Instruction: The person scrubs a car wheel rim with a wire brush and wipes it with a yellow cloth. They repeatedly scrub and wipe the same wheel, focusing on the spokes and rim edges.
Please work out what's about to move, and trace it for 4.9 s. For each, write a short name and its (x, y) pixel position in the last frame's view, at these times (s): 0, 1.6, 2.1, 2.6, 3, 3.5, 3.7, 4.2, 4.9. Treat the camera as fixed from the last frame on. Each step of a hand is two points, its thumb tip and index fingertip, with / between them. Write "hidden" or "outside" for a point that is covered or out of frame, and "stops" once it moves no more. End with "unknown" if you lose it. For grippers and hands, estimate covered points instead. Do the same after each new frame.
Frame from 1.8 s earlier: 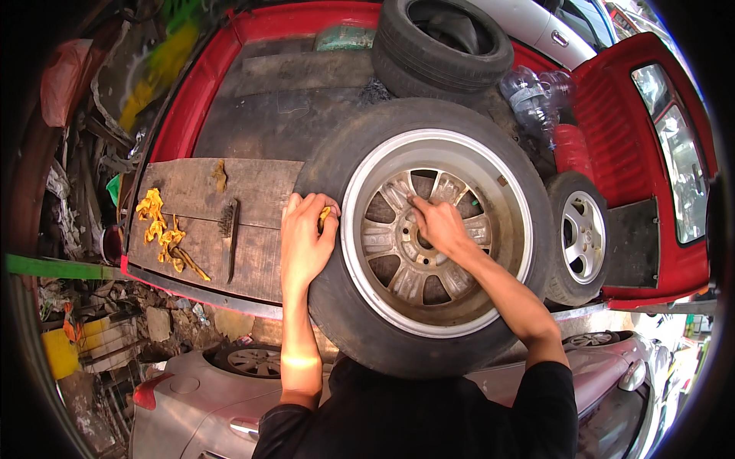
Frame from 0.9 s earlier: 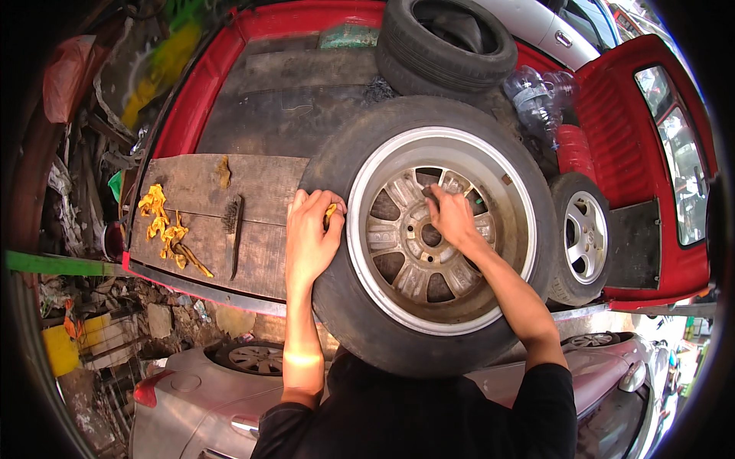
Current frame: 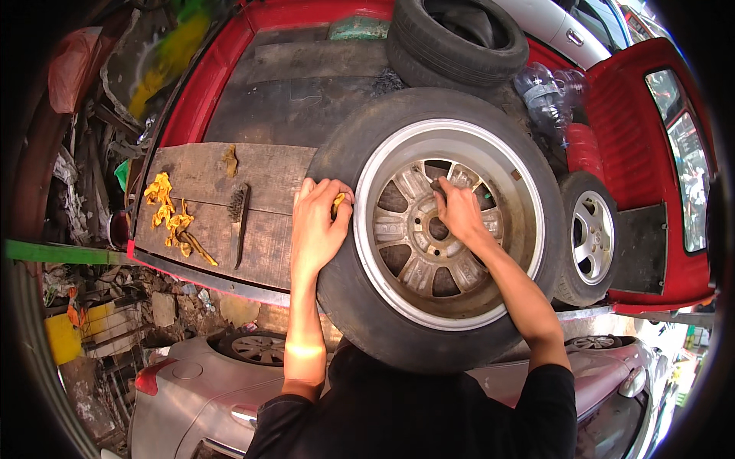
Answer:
dark-handled metal scraper tool: (436, 186) (430, 193) (421, 199) (423, 195) (423, 194) (408, 205) (413, 197) stops
right hand: (438, 192)/(439, 179) (432, 202)/(430, 188) (428, 204)/(427, 190) (417, 192)/(421, 192) (411, 195)/(418, 193) (399, 209)/(410, 201) (405, 203)/(414, 197) (405, 204)/(416, 198) (406, 208)/(419, 196)

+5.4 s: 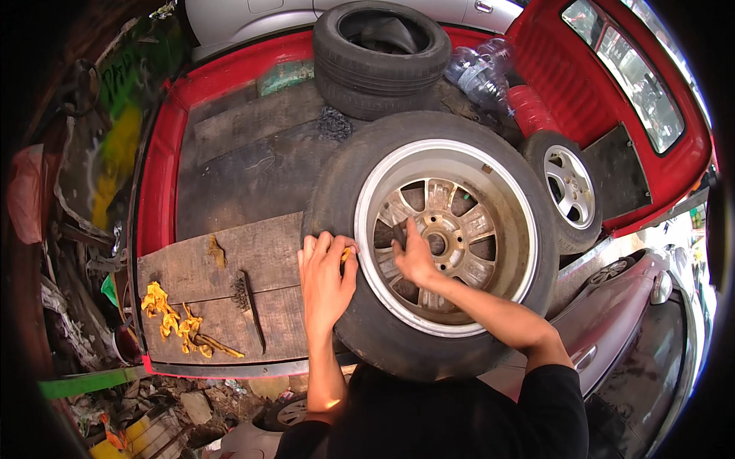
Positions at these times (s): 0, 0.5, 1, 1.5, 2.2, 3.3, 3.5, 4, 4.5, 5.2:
dark-handled metal scraper tool: (400, 232) (399, 234) (399, 236) (399, 236) (401, 228) (411, 190) (404, 189) (402, 191) stops
small yellow cloth: (347, 252) (347, 253) (346, 254) (345, 254) (343, 255) (359, 300) (371, 310) (389, 261) (379, 269) (380, 270)
right hand: (394, 242)/(403, 221) (397, 243)/(404, 219) (396, 252)/(402, 223) (394, 252)/(402, 226) (398, 243)/(411, 215) (415, 200)/(409, 189) (409, 197)/(400, 185) (411, 196)/(406, 194) (407, 202)/(402, 195) (408, 202)/(403, 193)

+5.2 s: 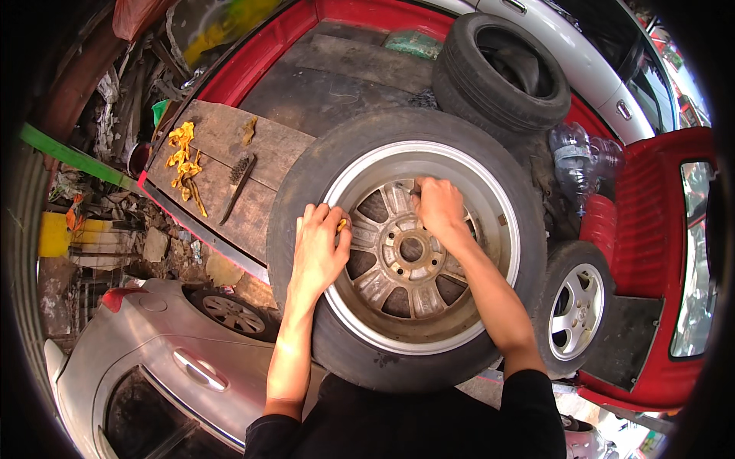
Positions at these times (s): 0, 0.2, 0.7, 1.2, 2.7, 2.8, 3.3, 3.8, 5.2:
dark-handled metal scraper tool: (416, 189) (415, 190) (419, 191) (423, 188) (418, 198) (418, 209) (438, 225) (430, 213) (408, 209)
right hand: (417, 198)/(419, 188) (422, 195)/(424, 185) (423, 197)/(425, 190) (424, 196)/(425, 182) (430, 213)/(423, 193) (426, 221)/(423, 207) (443, 233)/(441, 219) (441, 231)/(433, 211) (420, 228)/(413, 210)

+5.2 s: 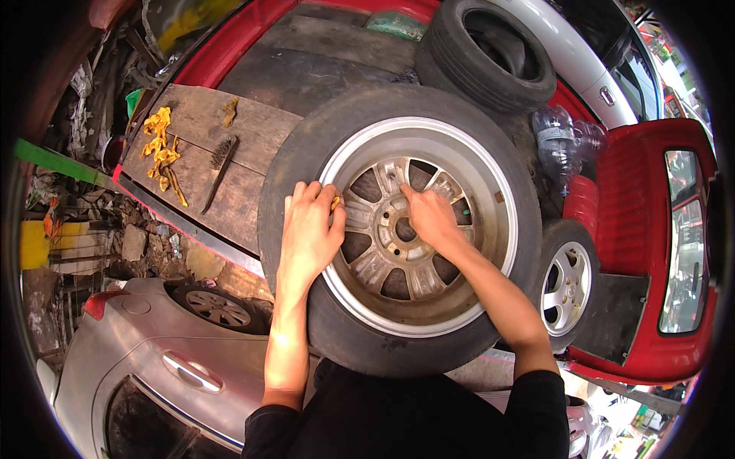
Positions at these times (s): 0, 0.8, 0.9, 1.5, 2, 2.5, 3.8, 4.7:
dark-handled metal scraper tool: (403, 187) (410, 180) (382, 177) (232, 153) (246, 186) (249, 207) stops
wooden wire brush: (220, 170) (220, 170) (220, 170) (220, 170) (238, 169) (234, 157) (420, 186) (417, 185)
small yellow cloth: (335, 202) (310, 207) (274, 213) (205, 194) (228, 183) (220, 181) (307, 211) (309, 212)
left hand: (338, 208)/(335, 203) (317, 202)/(313, 204) (284, 206)/(282, 206) (213, 196)/(206, 186) (237, 187)/(226, 178) (229, 183)/(226, 173) (318, 206)/(317, 202) unknown
right hand: (415, 207)/(406, 189) (415, 189)/(419, 171) (396, 182)/(401, 160) (248, 171)/(264, 150) (251, 207)/(267, 182) (235, 151)/(261, 138) (418, 191)/(409, 162) (420, 194)/(407, 165)

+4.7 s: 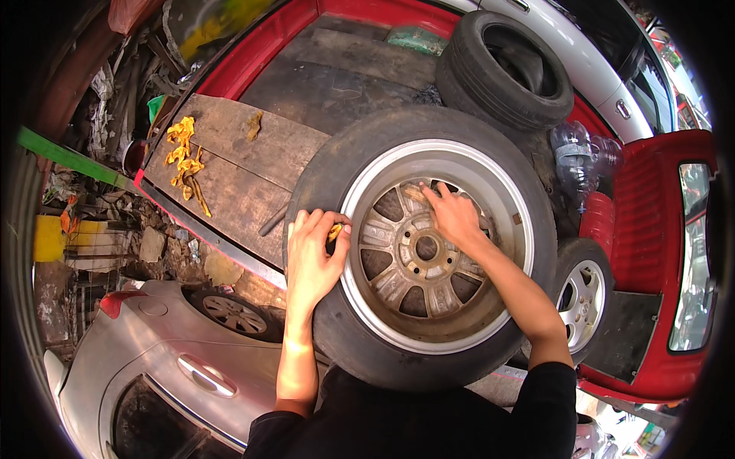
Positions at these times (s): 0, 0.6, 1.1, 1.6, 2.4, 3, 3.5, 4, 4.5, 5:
wooden wire brush: (438, 204) (444, 207) (442, 209) (447, 200) (432, 209) (447, 205) (419, 232) (433, 239) (451, 235) (449, 302)
small yellow cloth: (334, 231) (335, 232) (334, 234) (334, 233) (337, 237) (330, 237) (328, 236) (330, 234) (341, 219) (368, 210)
right hand: (441, 213)/(429, 185) (440, 213)/(438, 189) (438, 215)/(433, 187) (436, 208)/(432, 179) (428, 225)/(414, 202) (441, 218)/(427, 191) (428, 235)/(408, 209) (434, 255)/(412, 231) (441, 229)/(468, 213) (453, 281)/(480, 278)

